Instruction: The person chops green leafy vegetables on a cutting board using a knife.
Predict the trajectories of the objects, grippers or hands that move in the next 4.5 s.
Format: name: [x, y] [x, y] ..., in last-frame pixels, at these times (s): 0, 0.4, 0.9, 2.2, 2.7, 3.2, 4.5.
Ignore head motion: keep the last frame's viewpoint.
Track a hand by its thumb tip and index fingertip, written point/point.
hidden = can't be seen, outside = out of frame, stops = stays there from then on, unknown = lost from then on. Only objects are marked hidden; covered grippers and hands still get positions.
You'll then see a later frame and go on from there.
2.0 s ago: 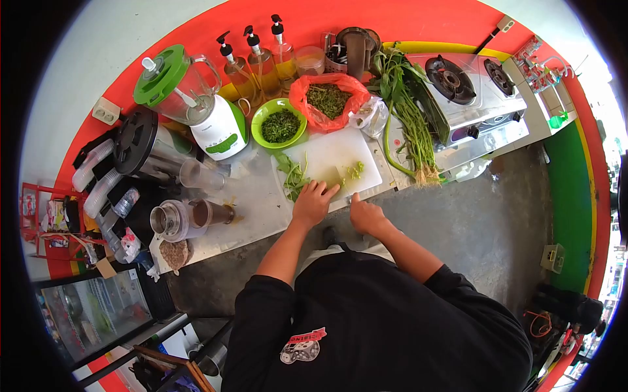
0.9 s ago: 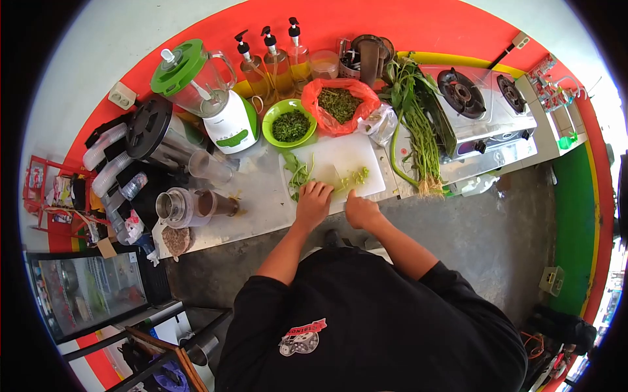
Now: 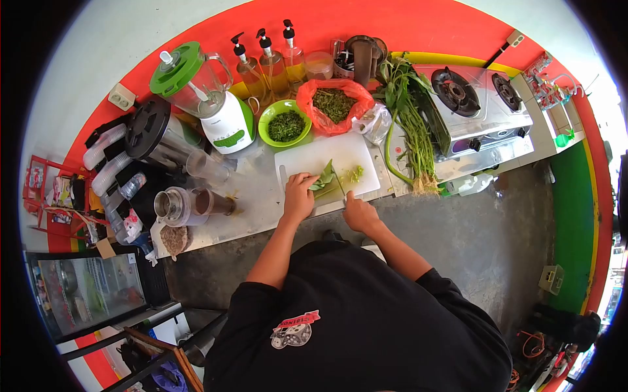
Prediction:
small bunch of leafy greens: [320, 182] [315, 186] [324, 185] [329, 187] [332, 187] [330, 187] [323, 183]
left hand: [309, 189]/[317, 174] [298, 201]/[294, 185] [323, 183]/[309, 165] [331, 198]/[337, 184] [331, 190]/[336, 186] [327, 189]/[333, 186] [329, 188]/[327, 185]
right hand: [350, 208]/[353, 198] [353, 195]/[353, 186] [351, 207]/[352, 197] [361, 212]/[364, 201] [355, 211]/[358, 199] [348, 204]/[351, 199] [343, 201]/[345, 194]

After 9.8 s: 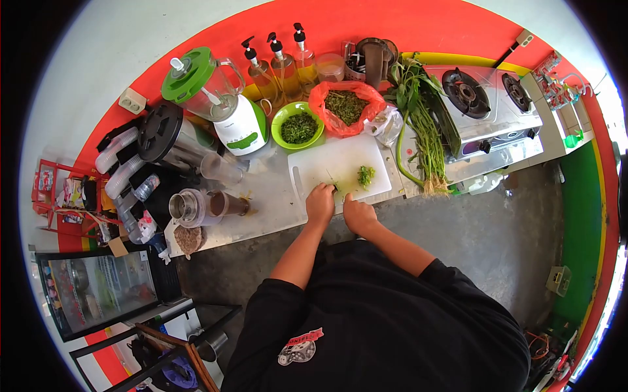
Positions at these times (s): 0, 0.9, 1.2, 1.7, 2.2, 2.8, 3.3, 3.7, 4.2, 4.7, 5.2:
kitchen knife: [339, 187] [336, 187] [333, 186] [333, 188] [332, 190] [325, 183] [326, 184] [325, 184] [324, 186] [324, 188] [330, 195]

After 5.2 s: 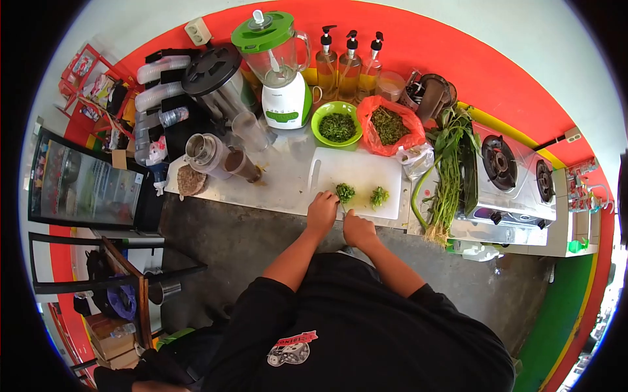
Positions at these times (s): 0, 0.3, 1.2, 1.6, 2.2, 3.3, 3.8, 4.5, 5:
kitchen knife: [341, 200] [339, 192] [339, 197] [337, 199] [337, 200] [335, 196] [335, 198] [367, 195] [351, 197]
left hand: [336, 200]/[337, 199] [334, 200]/[336, 200] [333, 198]/[335, 196] [332, 200]/[334, 199] [331, 199]/[333, 197] [330, 200]/[333, 197] [329, 199]/[330, 197] [348, 196]/[349, 194] [348, 195]/[349, 194]
right hand: [350, 223]/[353, 215] [350, 215]/[353, 209] [346, 220]/[350, 211] [345, 225]/[350, 214] [343, 224]/[348, 214] [341, 220]/[345, 211] [340, 224]/[344, 217] [364, 218]/[370, 213] [353, 224]/[358, 217]

